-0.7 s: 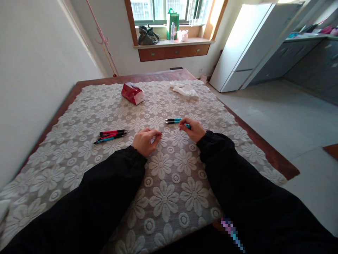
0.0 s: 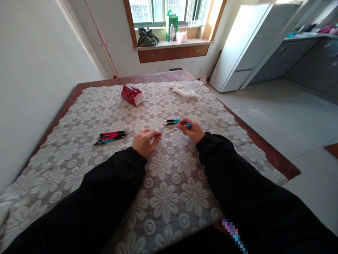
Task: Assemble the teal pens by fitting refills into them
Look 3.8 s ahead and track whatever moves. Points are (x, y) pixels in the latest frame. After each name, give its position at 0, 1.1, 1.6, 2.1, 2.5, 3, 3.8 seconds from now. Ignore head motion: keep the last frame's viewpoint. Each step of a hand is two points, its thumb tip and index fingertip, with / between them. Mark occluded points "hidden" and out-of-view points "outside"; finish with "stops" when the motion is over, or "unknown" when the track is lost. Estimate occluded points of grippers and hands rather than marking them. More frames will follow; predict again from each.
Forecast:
teal pen barrel: (188, 126) (185, 129) (185, 131) (185, 130) (183, 128) (179, 130) (170, 136)
thin pen refill: (177, 128) (173, 131) (173, 132) (173, 129) (173, 130) (170, 132) (165, 137)
right hand: (177, 126)/(178, 127) (175, 129)/(177, 129) (175, 132)/(176, 131) (176, 133)/(175, 125) (181, 129)/(180, 129) (177, 132)/(175, 131) (172, 136)/(169, 136)

